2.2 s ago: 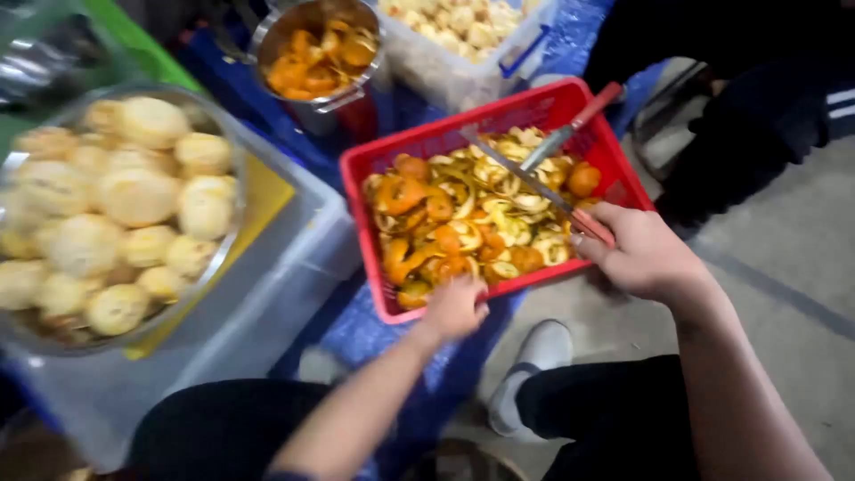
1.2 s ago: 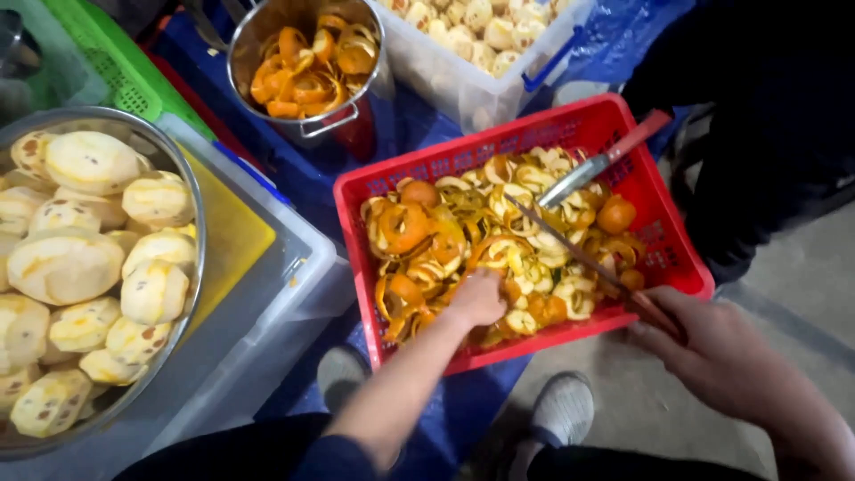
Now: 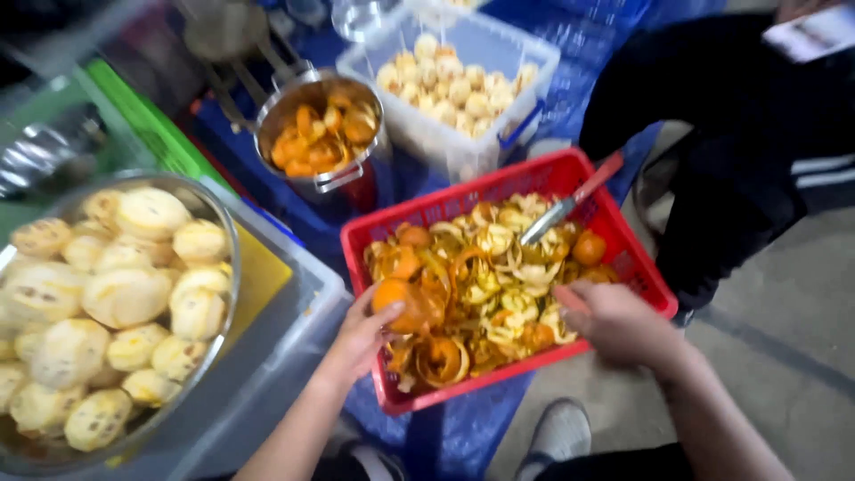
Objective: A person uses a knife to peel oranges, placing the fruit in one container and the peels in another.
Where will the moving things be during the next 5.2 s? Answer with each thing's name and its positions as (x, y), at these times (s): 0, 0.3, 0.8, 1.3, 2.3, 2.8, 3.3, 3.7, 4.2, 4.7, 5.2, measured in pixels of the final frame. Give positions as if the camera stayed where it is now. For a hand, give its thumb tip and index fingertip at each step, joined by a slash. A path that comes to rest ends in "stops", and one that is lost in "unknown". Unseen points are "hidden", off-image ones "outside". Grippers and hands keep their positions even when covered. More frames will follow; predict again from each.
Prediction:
knife with a dark blade and reddish handle: (564, 297) (439, 362) (446, 344) (449, 333) hidden hidden hidden (399, 343) (407, 321) (407, 321) (444, 337)
large orange: (398, 305) (337, 289) (278, 302) (248, 291) (281, 291) (271, 286) (275, 297) (270, 302) (258, 310) (261, 295) (289, 282)
small speckled orange: hidden hidden hidden hidden hidden hidden hidden hidden hidden (526, 270) (570, 297)
left hand: (404, 304)/(394, 282) (311, 270)/(332, 265) (240, 284)/(269, 274) (208, 272)/(250, 255) (260, 270)/(280, 268) (247, 268)/(276, 257) (249, 278)/(280, 266) (256, 283)/(266, 272) (239, 292)/(261, 265) (240, 284)/(268, 263) (269, 270)/(285, 256)
right hand: (566, 315)/(567, 301) (499, 342)/(513, 362) (471, 366)/(479, 365) (512, 324)/(531, 335) (463, 342)/(472, 347) (502, 339)/(516, 337) (519, 362)/(536, 361) (469, 323)/(476, 311) (429, 319)/(435, 284) (524, 293)/(542, 258) (524, 350)/(527, 346)

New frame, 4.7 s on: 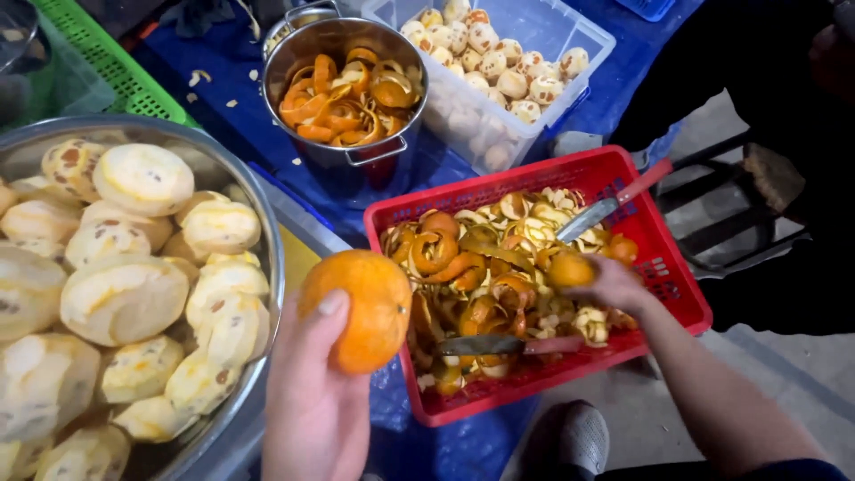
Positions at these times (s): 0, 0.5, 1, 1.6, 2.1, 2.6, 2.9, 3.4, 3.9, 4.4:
knife with a dark blade and reddish handle: (509, 346) (512, 348) (651, 341) (717, 407) (596, 441) (622, 457) (617, 458) outside outside outside
large orange: (354, 310) (389, 293) (446, 295) (461, 309) (475, 311) (485, 313) (456, 299) (455, 293) (467, 308) (499, 343)
small speckled orange: (572, 271) (613, 303) stops
left hand: (337, 298)/(352, 263) (374, 279)/(376, 256) (422, 241)/(443, 238) (444, 268)/(442, 260) (441, 283)/(452, 269) (437, 295)/(459, 273) (413, 286)/(430, 298) (413, 269)/(436, 255) (418, 287)/(471, 268) (461, 283)/(513, 289)
right hand: (560, 293)/(574, 256) (544, 348)/(546, 344) (547, 359)/(541, 356) (541, 338)/(540, 285) (513, 376)/(511, 305) (522, 385)/(519, 303) (518, 387)/(522, 303) (530, 394)/(533, 307) (533, 384)/(539, 296) (550, 377)/(550, 294)

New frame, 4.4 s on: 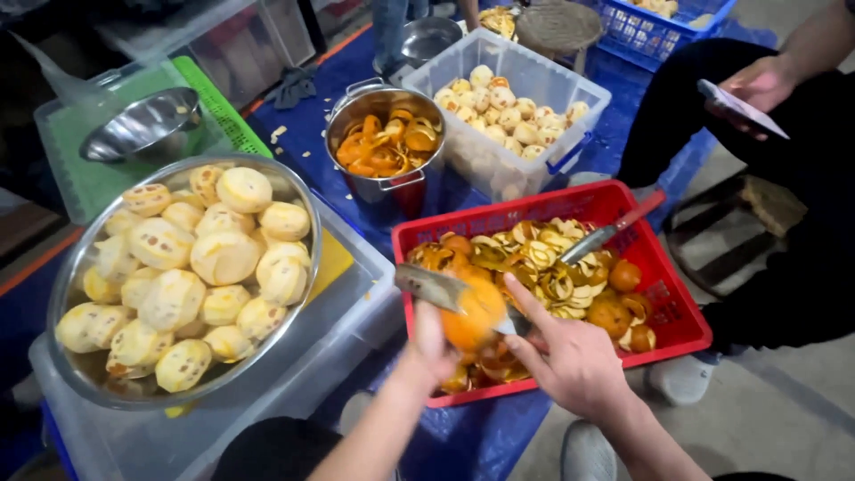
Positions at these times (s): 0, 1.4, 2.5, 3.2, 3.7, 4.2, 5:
knife with a dark blade and reddish handle: (478, 303) (549, 298) (504, 286) (483, 305) (490, 311) (493, 319) (493, 330)
large orange: (472, 314) (470, 319) (478, 289) (460, 290) (475, 296) (478, 310) (481, 336)
left hand: (442, 265)/(484, 273) (453, 280)/(474, 287) (493, 328)/(462, 252) (489, 325)/(456, 258) (495, 342)/(473, 264) (488, 356)/(490, 279) (477, 379)/(504, 299)
right hand: (508, 340)/(512, 277) (549, 313)/(531, 277) (532, 332)/(529, 277) (513, 342)/(516, 281) (520, 340)/(515, 277) (528, 344)/(519, 280) (532, 351)/(508, 289)

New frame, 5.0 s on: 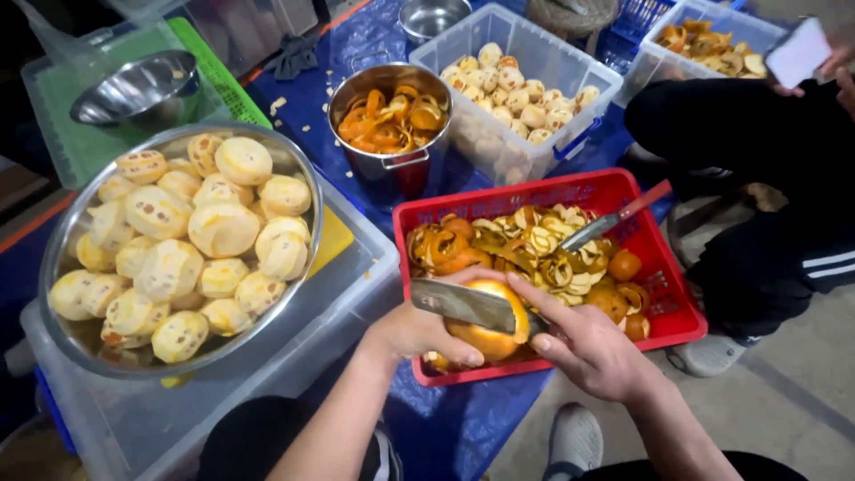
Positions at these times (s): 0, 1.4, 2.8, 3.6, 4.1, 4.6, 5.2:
knife with a dark blade and reddish handle: (497, 314) (511, 301) (488, 280) (504, 305) (495, 317) (479, 293) (490, 298)
large orange: (486, 319) (474, 286) (484, 288) (469, 300) (476, 323) (466, 292) (462, 285)
left hand: (481, 361)/(510, 284) (488, 330)/(482, 252) (514, 334)/(476, 254) (483, 350)/(482, 258) (475, 363)/(503, 270) (505, 327)/(479, 249) (491, 325)/(476, 246)
right hand: (536, 336)/(513, 274) (544, 328)/(535, 269) (522, 324)/(512, 271) (541, 330)/(522, 272) (540, 343)/(518, 284) (515, 336)/(515, 279) (523, 338)/(530, 278)

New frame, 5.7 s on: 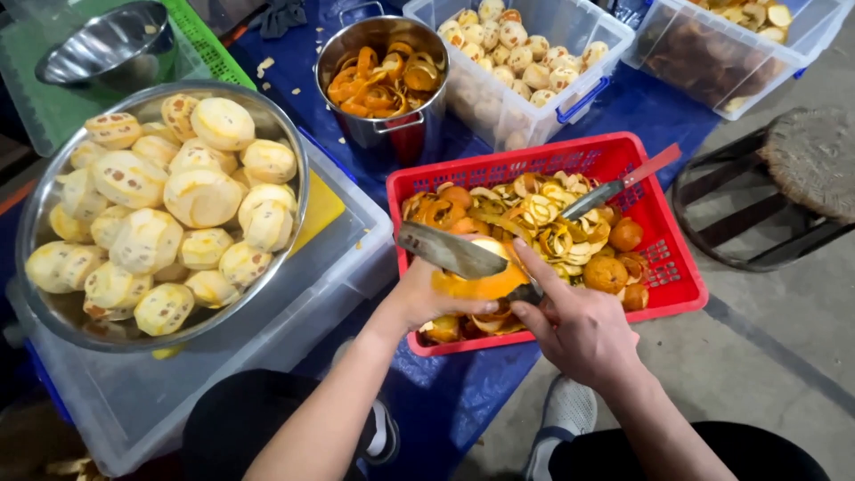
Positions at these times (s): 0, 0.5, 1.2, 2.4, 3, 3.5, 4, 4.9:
knife with a dark blade and reddish handle: (484, 265) (492, 251) (506, 231) hidden (482, 265) (478, 264) (481, 271) (490, 286)
large orange: (477, 273) (467, 268) (476, 265) (431, 212) (481, 242) (471, 245) (475, 260) (476, 285)
left hand: (494, 310)/(491, 243) (489, 304)/(479, 253) (494, 310)/(474, 237) (474, 248)/(427, 171) (510, 288)/(466, 198) (494, 286)/(458, 198) (493, 305)/(472, 212) (477, 336)/(495, 234)
right hand: (519, 306)/(525, 245) (529, 296)/(516, 251) (529, 272)/(517, 245) (538, 246)/(514, 207) (509, 301)/(517, 233) (510, 301)/(516, 234) (517, 306)/(515, 239) (535, 310)/(513, 249)

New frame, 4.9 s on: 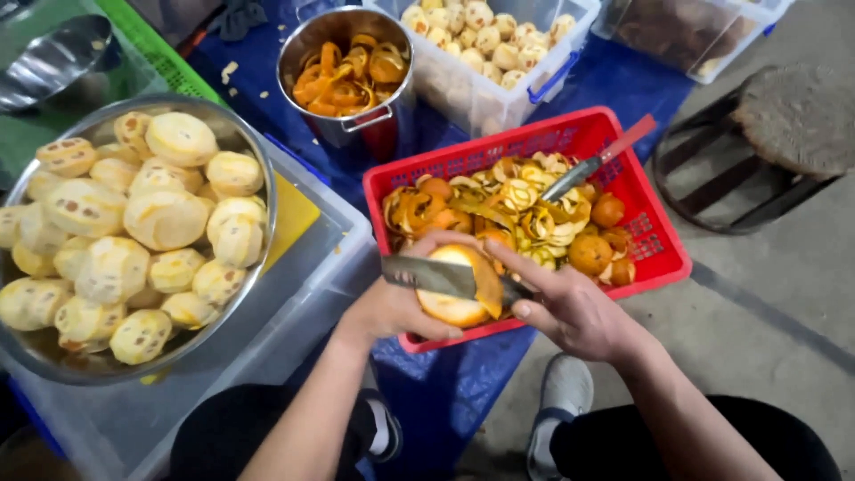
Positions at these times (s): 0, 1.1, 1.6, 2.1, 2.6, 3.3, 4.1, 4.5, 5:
knife with a dark blade and reddish handle: (472, 283) (465, 269) (474, 277) (472, 284) (468, 255) (465, 253) (458, 269) (459, 268) (470, 267)
large orange: (456, 285) (453, 266) (463, 275) (456, 289) (456, 292) (457, 248) (445, 243) (449, 246) (439, 251)
left hand: (461, 336)/(471, 231) (465, 315)/(450, 211) (472, 331)/(467, 229) (447, 342)/(459, 247) (437, 325)/(476, 285) (480, 300)/(451, 205) (472, 287)/(426, 203) (481, 294)/(431, 205) (461, 295)/(430, 209)
right hand: (518, 304)/(491, 244) (503, 303)/(493, 235) (517, 303)/(501, 235) (521, 305)/(496, 241) (520, 280)/(484, 225) (499, 287)/(494, 221) (486, 304)/(489, 234) (490, 300)/(493, 230) (505, 295)/(493, 228)

